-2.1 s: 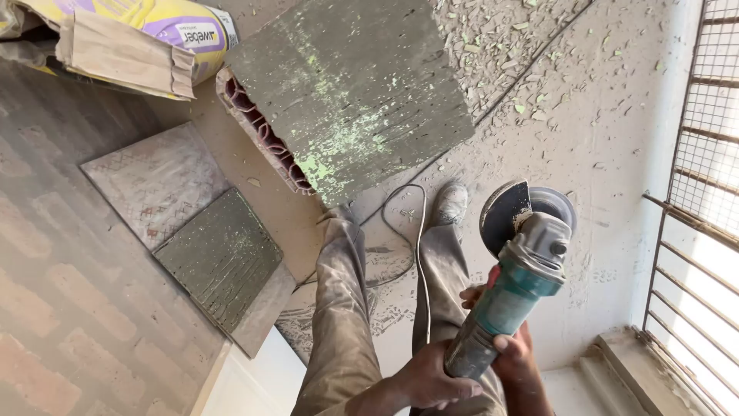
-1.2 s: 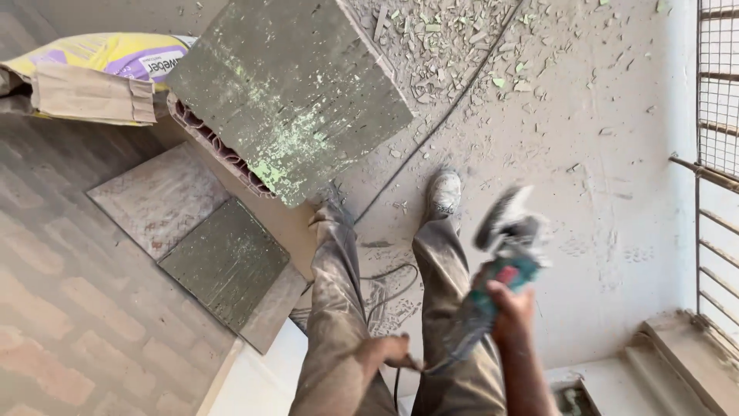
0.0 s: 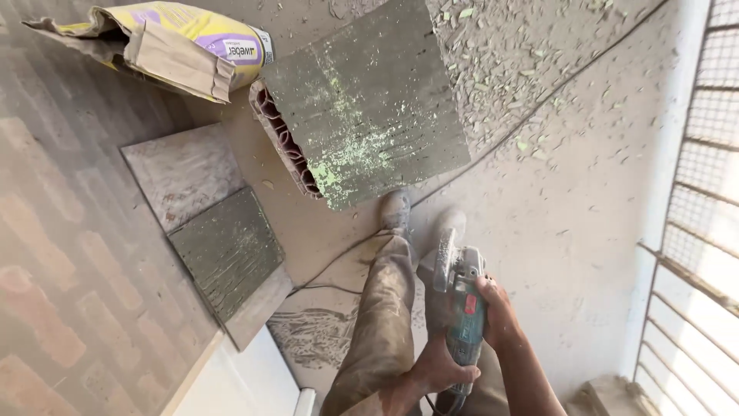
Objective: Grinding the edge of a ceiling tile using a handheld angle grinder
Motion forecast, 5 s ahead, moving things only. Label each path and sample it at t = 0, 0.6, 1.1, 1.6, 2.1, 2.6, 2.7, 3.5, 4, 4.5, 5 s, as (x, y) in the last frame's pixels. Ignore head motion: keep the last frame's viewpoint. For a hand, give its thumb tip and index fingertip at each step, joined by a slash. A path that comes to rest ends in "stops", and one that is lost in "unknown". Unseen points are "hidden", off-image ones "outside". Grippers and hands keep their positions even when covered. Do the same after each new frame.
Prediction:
teal and grey corded angle grinder: (464, 306) (473, 235) (527, 196) (531, 188) (530, 184) (529, 182) (528, 181) (516, 186) (510, 183) stops
grey square tile with green paint flecks: (364, 104) (364, 104) (360, 95) (369, 90) (368, 88) (366, 88) (367, 85) (364, 87) stops
left hand: (477, 367)/(470, 341) (448, 284)/(448, 281) (392, 100)/(349, 80) (396, 99)/(356, 78) stops
right hand: (478, 278)/(459, 285) (459, 253)/(473, 217) (492, 215)/(498, 174) (498, 209)/(502, 167) (493, 203)/(498, 164) (492, 202)/(498, 164) (492, 201)/(496, 164) (485, 210)/(482, 168) (478, 203)/(476, 168) (475, 201)/(476, 165) (478, 209)/(476, 169)

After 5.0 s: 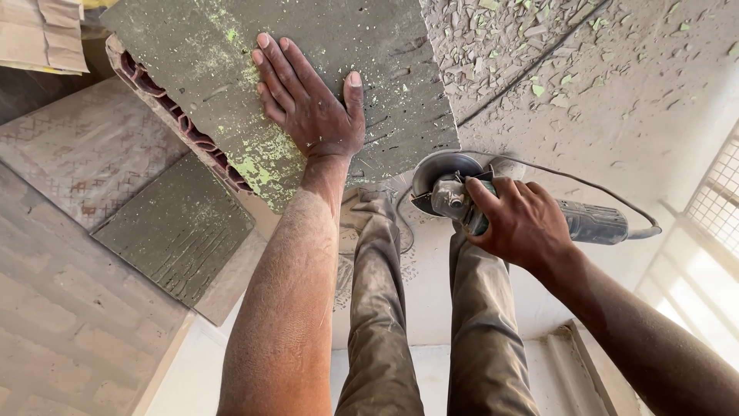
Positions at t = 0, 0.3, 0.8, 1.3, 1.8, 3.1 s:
teal and grey corded angle grinder: (515, 209) (514, 207) (515, 202) (518, 200) (518, 197) (501, 200)
right hand: (466, 236)/(471, 181) (463, 229)/(471, 180) (461, 224)/(471, 175) (463, 223)/(471, 169) (460, 222)/(472, 167) (456, 227)/(450, 175)

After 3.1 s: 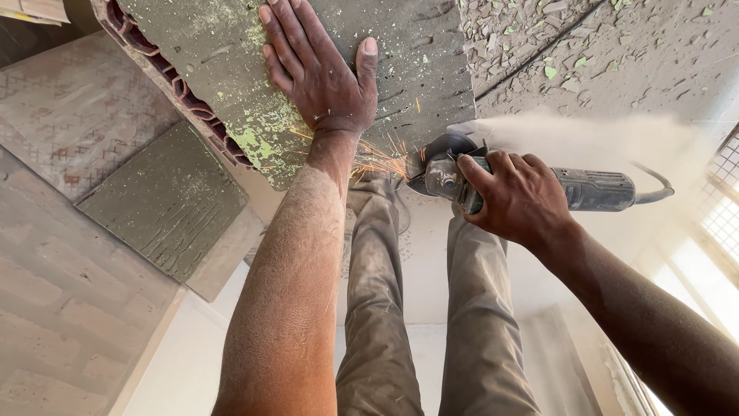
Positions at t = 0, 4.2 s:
teal and grey corded angle grinder: (515, 185) (466, 191)
grey square tile with green paint flecks: (300, 32) (345, 74)
left hand: (369, 39)/(297, 0) (328, 80)/(315, 43)
right hand: (465, 211)/(463, 157) (420, 215)/(429, 167)

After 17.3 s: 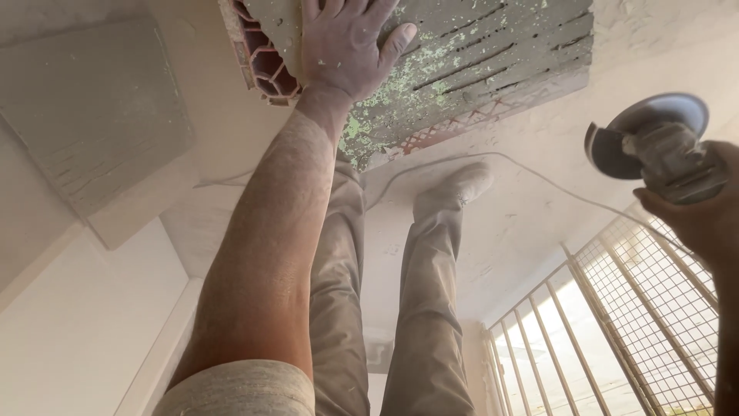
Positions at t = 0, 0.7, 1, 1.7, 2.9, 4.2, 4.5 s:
teal and grey corded angle grinder: (681, 171) (548, 214) (546, 203) (546, 188) (535, 178) (520, 173) (536, 176)
grey square tile with green paint flecks: hidden (358, 4) (375, 20) (366, 10) (367, 14) stops
right hand: (636, 191)/(688, 160) (519, 228)/(547, 183) (511, 210)/(529, 167) (506, 198)/(524, 153) (490, 192)/(509, 144) (472, 192)/(495, 139) (500, 188)/(509, 141)

